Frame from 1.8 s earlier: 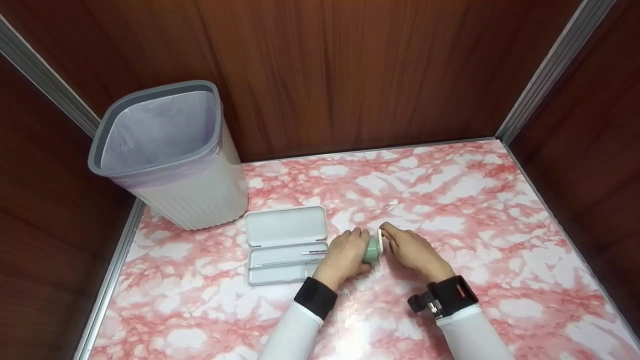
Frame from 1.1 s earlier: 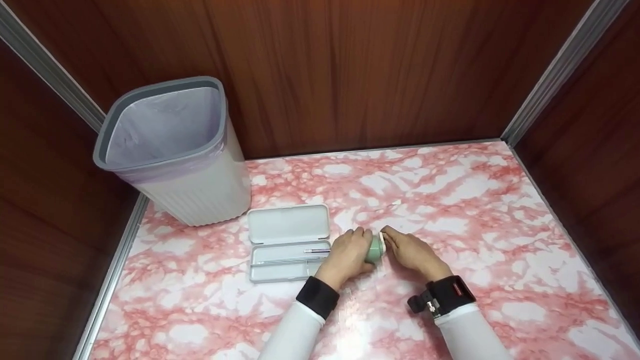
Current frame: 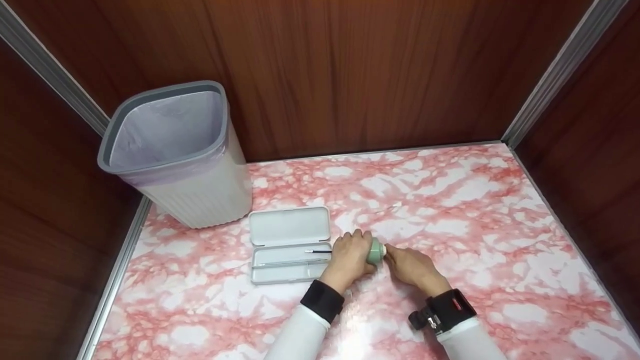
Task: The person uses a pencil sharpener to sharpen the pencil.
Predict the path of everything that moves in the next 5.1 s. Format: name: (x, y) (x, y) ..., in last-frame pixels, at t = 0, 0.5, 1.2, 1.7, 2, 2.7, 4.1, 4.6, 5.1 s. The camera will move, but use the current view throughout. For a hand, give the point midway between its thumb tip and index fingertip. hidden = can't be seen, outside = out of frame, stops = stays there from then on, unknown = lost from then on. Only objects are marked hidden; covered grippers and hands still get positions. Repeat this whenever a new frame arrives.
right hand: (388, 248) (389, 264) (393, 268) (396, 262) (395, 248) (393, 235) (391, 237) (387, 240) (389, 255)

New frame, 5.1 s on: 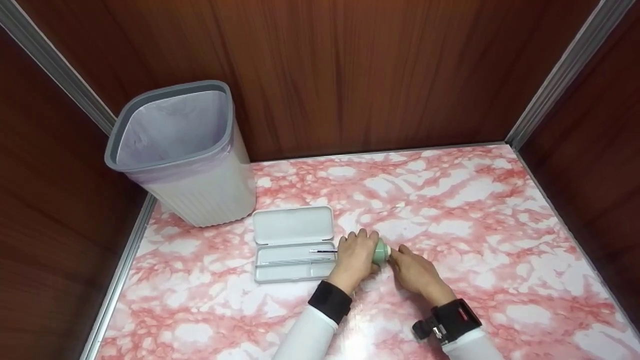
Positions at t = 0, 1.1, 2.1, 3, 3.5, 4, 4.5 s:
right hand: (392, 255) (399, 264) (398, 236) (394, 236) (390, 237) (395, 246) (390, 255)

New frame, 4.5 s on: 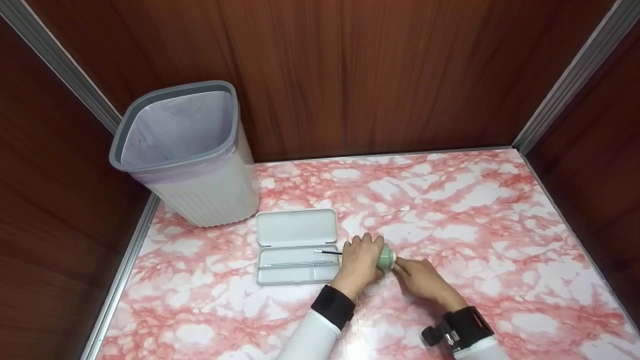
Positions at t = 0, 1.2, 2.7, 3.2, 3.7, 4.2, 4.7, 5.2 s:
right hand: (394, 259) (405, 267) (400, 229) (398, 234) (398, 233) (399, 256) (403, 272) (407, 271)

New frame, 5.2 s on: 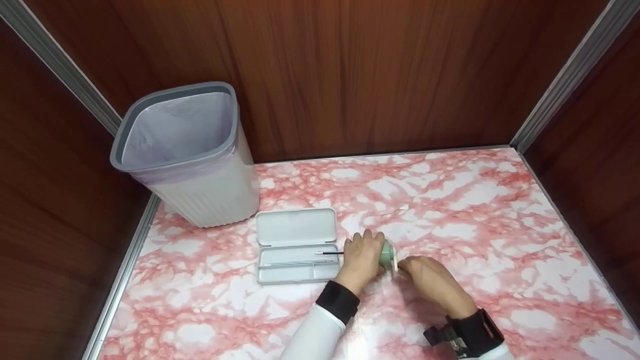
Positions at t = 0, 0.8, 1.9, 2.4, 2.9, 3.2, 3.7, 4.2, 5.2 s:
right hand: (407, 269) (405, 251) (397, 231) (396, 238) (400, 255) (401, 264) (408, 270) (408, 264) (405, 244)

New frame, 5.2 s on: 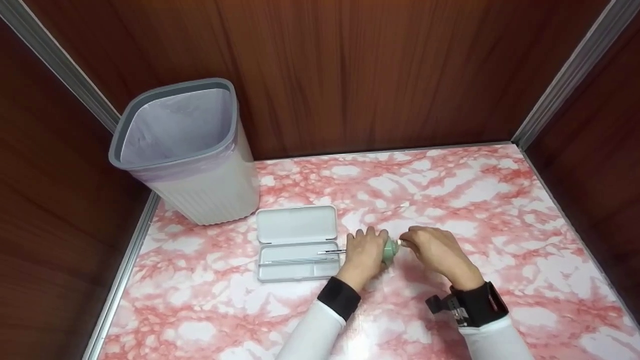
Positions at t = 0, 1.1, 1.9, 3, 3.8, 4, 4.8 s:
right hand: (406, 242) (400, 234) (401, 255) (407, 257) (399, 231) (397, 236) (402, 261)

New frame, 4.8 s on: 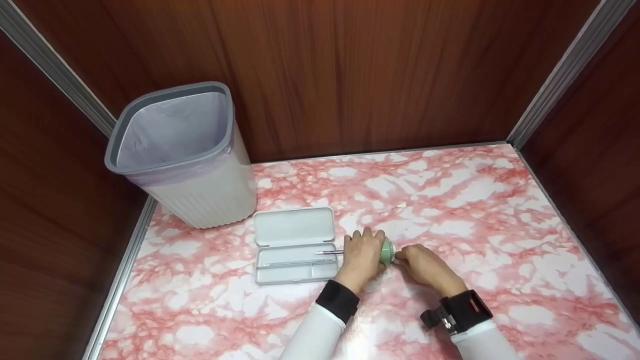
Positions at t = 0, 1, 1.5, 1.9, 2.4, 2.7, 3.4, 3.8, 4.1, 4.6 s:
left hand: (386, 250) (386, 251) (386, 250) (385, 250) (385, 249) (386, 249) (378, 241) (358, 249) stops
right hand: (399, 262) (403, 245) (398, 229) (397, 238) (400, 257) (400, 255) (394, 236) (364, 245) stops

